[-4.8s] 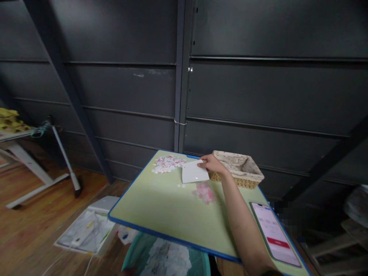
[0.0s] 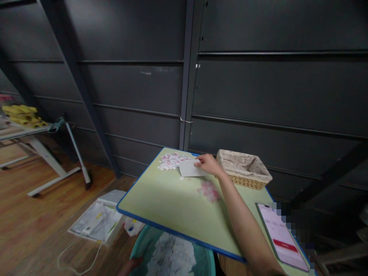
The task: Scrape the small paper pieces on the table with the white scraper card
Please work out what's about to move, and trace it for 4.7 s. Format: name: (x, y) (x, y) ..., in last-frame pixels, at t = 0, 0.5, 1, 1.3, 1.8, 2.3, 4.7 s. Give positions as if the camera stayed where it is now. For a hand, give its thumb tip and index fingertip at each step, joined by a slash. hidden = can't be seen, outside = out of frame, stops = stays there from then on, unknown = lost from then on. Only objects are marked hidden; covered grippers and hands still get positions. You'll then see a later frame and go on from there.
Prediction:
white scraper card: (191, 169) (189, 170) (189, 171) (188, 174) (187, 175) (187, 175) hidden
small white paper piece: (181, 179) (181, 179) (181, 179) (181, 179) (178, 188) (177, 196) (177, 196)

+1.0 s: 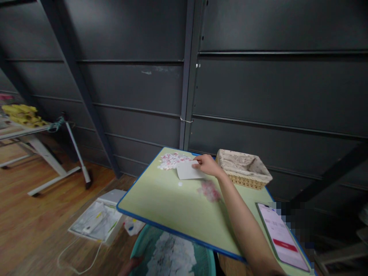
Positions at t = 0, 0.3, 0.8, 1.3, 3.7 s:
small white paper piece: (180, 184) (180, 184) (178, 188) (177, 196) (177, 196)

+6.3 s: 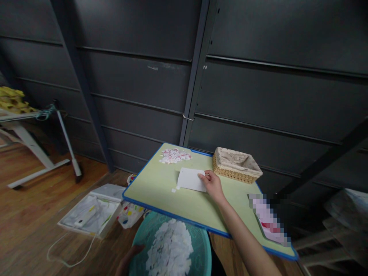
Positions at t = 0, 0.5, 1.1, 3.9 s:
white scraper card: (191, 179) (194, 186) (191, 208) (201, 171)
green plastic basket with paper scraps: hidden (169, 250) (169, 257) (184, 273)
small white paper piece: (174, 190) (173, 192) (173, 212) hidden
right hand: (201, 174)/(202, 177) (203, 180)/(205, 184) (204, 204)/(210, 209) (208, 171)/(206, 174)

